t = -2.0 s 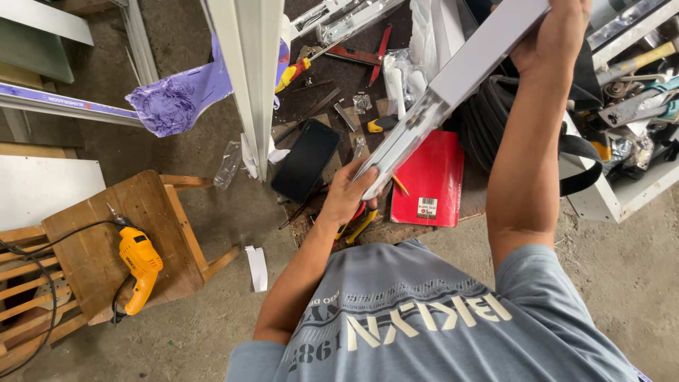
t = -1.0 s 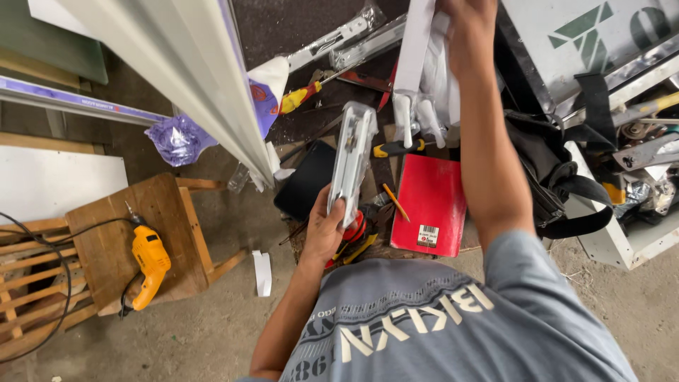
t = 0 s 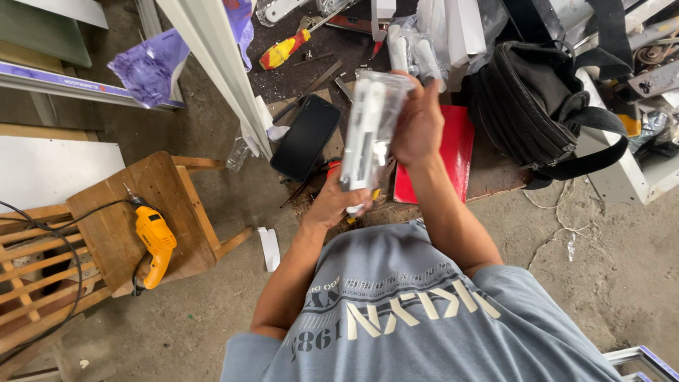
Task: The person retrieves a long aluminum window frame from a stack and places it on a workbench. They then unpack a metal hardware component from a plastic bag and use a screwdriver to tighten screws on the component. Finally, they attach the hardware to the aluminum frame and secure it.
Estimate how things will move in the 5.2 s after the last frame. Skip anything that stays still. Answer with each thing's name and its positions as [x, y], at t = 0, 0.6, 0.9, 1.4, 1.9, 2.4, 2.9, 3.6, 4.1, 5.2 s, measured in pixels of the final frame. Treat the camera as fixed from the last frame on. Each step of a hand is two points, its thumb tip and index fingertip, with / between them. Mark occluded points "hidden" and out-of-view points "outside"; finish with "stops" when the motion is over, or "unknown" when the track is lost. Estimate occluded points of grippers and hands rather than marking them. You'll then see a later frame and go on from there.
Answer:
white slotted lock body: [365, 138] [284, 154] [298, 149] [347, 128] [366, 93] [356, 97] [364, 99] [332, 117] [342, 102] [350, 126]
white lock backing plate: [356, 136] [347, 131] [342, 129] [334, 125] hidden hidden hidden hidden [348, 108] hidden
clear plastic bag: [371, 133] [295, 142] [305, 134] [348, 114] [362, 85] [350, 94] [367, 89] outside outside outside
black smartphone: [306, 137] [330, 127] [436, 110] [438, 141] stops
left hand: [363, 197]/[369, 165] [305, 199]/[301, 174] [315, 192]/[314, 172] [352, 182]/[348, 146] [311, 144]/[323, 131] [298, 137]/[300, 131] [313, 112]/[324, 109] [309, 132]/[305, 132] [326, 129]/[323, 123] [310, 162]/[300, 130]
right hand: [420, 89]/[391, 82] [333, 161]/[290, 121] [418, 145]/[451, 97] [388, 137]/[393, 100] [387, 51]/[407, 35] [402, 58]/[400, 50] [404, 57]/[409, 47] outside outside [374, 124]/[373, 99]

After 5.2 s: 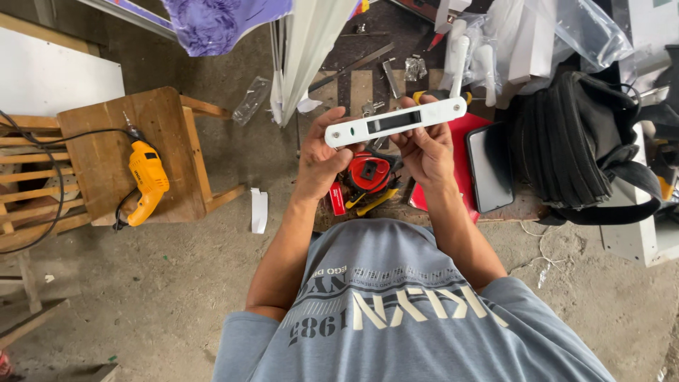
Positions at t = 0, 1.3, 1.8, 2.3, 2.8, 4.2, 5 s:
white slotted lock body: [395, 121] [353, 175] [359, 172] [354, 163] [348, 161] [372, 152] [383, 151]
white lock backing plate: hidden [339, 174] [346, 169] [340, 162] [334, 161] [359, 149] [369, 150]
red and yellow screwdriver: [362, 6] [362, 6] [362, 6] hidden hidden [508, 74] [519, 88]
left hand: [346, 150]/[342, 112] [368, 167]/[361, 139] [377, 162]/[369, 129] [372, 150]/[352, 116] [360, 141]/[349, 113] [381, 120]/[384, 105] [392, 124]/[388, 112]
right hand: [418, 124]/[424, 96] [359, 125]/[363, 123] [377, 127]/[378, 121] [362, 112]/[358, 115] [366, 90]/[362, 80] [465, 88]/[506, 59] [445, 85]/[483, 64]

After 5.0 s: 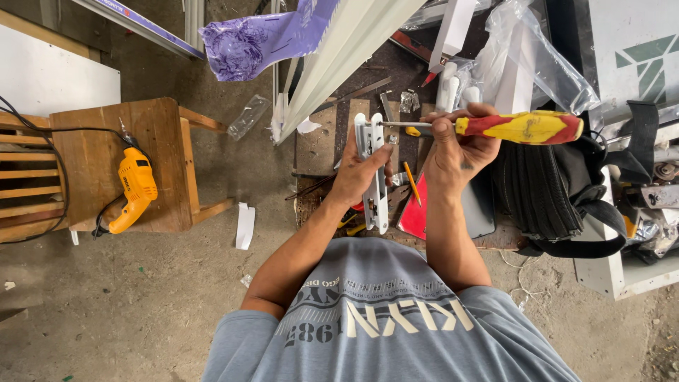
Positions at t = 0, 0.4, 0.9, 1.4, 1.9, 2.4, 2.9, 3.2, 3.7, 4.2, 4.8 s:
white slotted lock body: [379, 174] [382, 189] [387, 188] [390, 185] [378, 178] [363, 173] [366, 165] [370, 163] [360, 165] [358, 163] [355, 129]
white lock backing plate: [365, 172] [370, 187] [374, 187] [375, 185] [363, 177] [349, 169] [351, 163] [355, 160] [347, 159] [345, 158] [342, 127]
red and yellow screwdriver: [504, 127] [490, 90] [485, 91] [501, 106] [500, 107] [488, 143] [487, 132] [490, 131] [488, 123] [474, 130] [461, 153]
left hand: [388, 150]/[385, 139] [392, 155]/[393, 150] [392, 151]/[389, 149] [396, 155]/[389, 144] [386, 153]/[379, 144] [378, 152]/[366, 135] [380, 137]/[371, 128] [382, 138]/[375, 125] [375, 131]/[371, 124] [370, 132]/[370, 125] [375, 103]/[363, 98]
right hand: [439, 119]/[473, 103] [432, 123]/[447, 82] [447, 111]/[465, 81] [440, 111]/[464, 95] [527, 129]/[543, 87] [528, 130]/[509, 130] [529, 121]/[511, 112] [519, 129]/[516, 117] [501, 129]/[508, 108] [490, 128]/[485, 115] [461, 166]/[464, 152]

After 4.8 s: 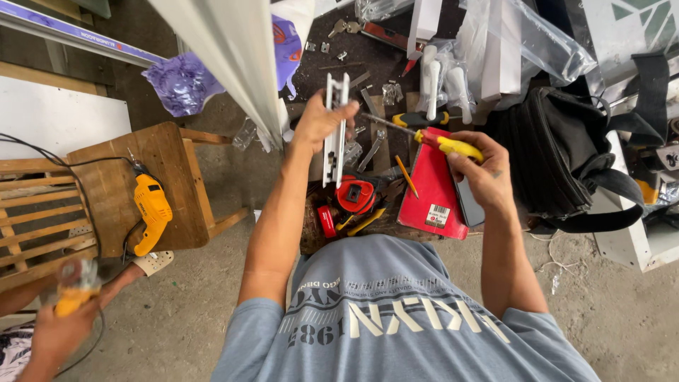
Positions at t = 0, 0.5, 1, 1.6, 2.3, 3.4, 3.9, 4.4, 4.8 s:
white slotted lock body: [342, 129] [352, 92] [357, 89] [357, 83] [354, 78] [350, 80] [352, 78] [352, 80] [349, 96]
white lock backing plate: [328, 129] [336, 91] [341, 88] [340, 83] [339, 78] [333, 80] [335, 79] [336, 81] [336, 96]
red and yellow screwdriver: [442, 143] [448, 167] [447, 166] [448, 148] [455, 137] [449, 145] [449, 142] [448, 151] [423, 153]
left hand: [356, 100]/[346, 96] [359, 57]/[357, 70] [365, 58]/[364, 66] [359, 51]/[360, 61] [356, 44]/[359, 59] [351, 44]/[354, 60] [354, 44]/[356, 59] [357, 47]/[354, 53] [359, 59]/[351, 57]
right hand: [452, 153]/[454, 138] [451, 171]/[455, 157] [451, 166]/[451, 159] [458, 142]/[470, 120] [464, 147]/[476, 117] [471, 141]/[473, 124] [469, 147]/[467, 126] [453, 166]/[459, 146] [423, 164]/[433, 152]

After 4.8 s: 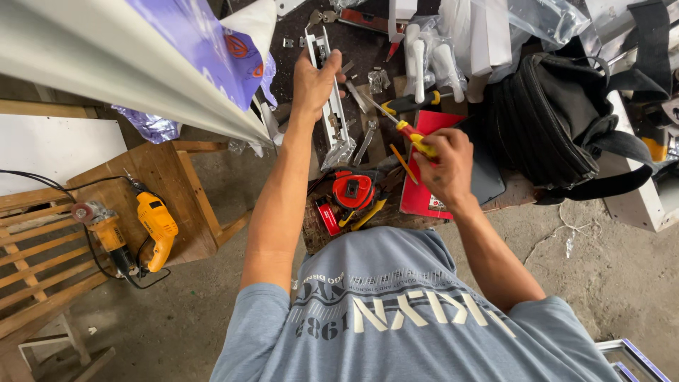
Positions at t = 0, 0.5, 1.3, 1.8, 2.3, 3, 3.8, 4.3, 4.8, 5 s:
white slotted lock body: [334, 90] [334, 83] [321, 98] [330, 102] [325, 96] [332, 97] [336, 94] [341, 87] [347, 78] [352, 74]
white lock backing plate: [320, 92] [317, 86] [308, 103] [313, 105] [314, 104] [320, 98] [305, 109] [316, 107] [323, 88] [329, 93]
red and yellow screwdriver: [417, 139] [412, 153] stops
left hand: [339, 51]/[331, 49] [333, 51]/[330, 49] [318, 77]/[300, 66] [333, 100]/[324, 86] [331, 98]/[318, 82] [332, 99]/[331, 90] [312, 106]/[316, 94] [328, 113]/[319, 94] [333, 111]/[310, 88] [326, 112]/[314, 90]
right hand: [418, 152]/[426, 138] [351, 139]/[353, 135] [350, 143]/[348, 137] [352, 144]/[349, 142] [344, 142]/[347, 145] [351, 147]/[349, 140] [343, 140]/[353, 114] [350, 133]/[358, 101] [355, 123]/[361, 95] [359, 124]/[366, 94]

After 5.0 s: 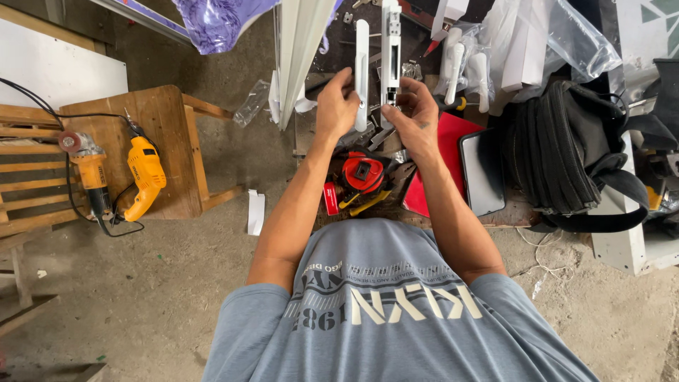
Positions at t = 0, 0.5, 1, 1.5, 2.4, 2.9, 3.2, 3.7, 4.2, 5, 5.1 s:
white slotted lock body: [392, 57] [385, 111] [391, 139] [292, 157] [266, 95] [288, 78] [296, 69] [310, 52] [315, 44] [292, 49] [295, 45]
white lock backing plate: [362, 74] [352, 89] [352, 89] [352, 89] [352, 89] [352, 89] hidden hidden hidden hidden hidden
aluminum window frame with purple film: [302, 42] [302, 42] [302, 42] [302, 42] [302, 42] [327, 41] outside outside outside [321, 35] [322, 42]
left hand: [354, 91]/[347, 68] [378, 109]/[381, 88] [377, 144]/[382, 111] [273, 158]/[275, 109] [257, 122]/[260, 99] [288, 82]/[285, 63] [288, 81]/[284, 61] [283, 81]/[283, 60] [287, 73]/[289, 50] [275, 73]/[278, 50] [278, 70]/[279, 48]
right hand: [386, 108]/[399, 82] [412, 152]/[387, 135] [413, 168]/[385, 162] [310, 197]/[295, 181] [272, 163]/[284, 144] [314, 154]/[325, 140] [312, 103]/[353, 72] [287, 59]/[320, 34] [283, 55]/[320, 38] [307, 84]/[320, 59] [308, 84]/[321, 59]

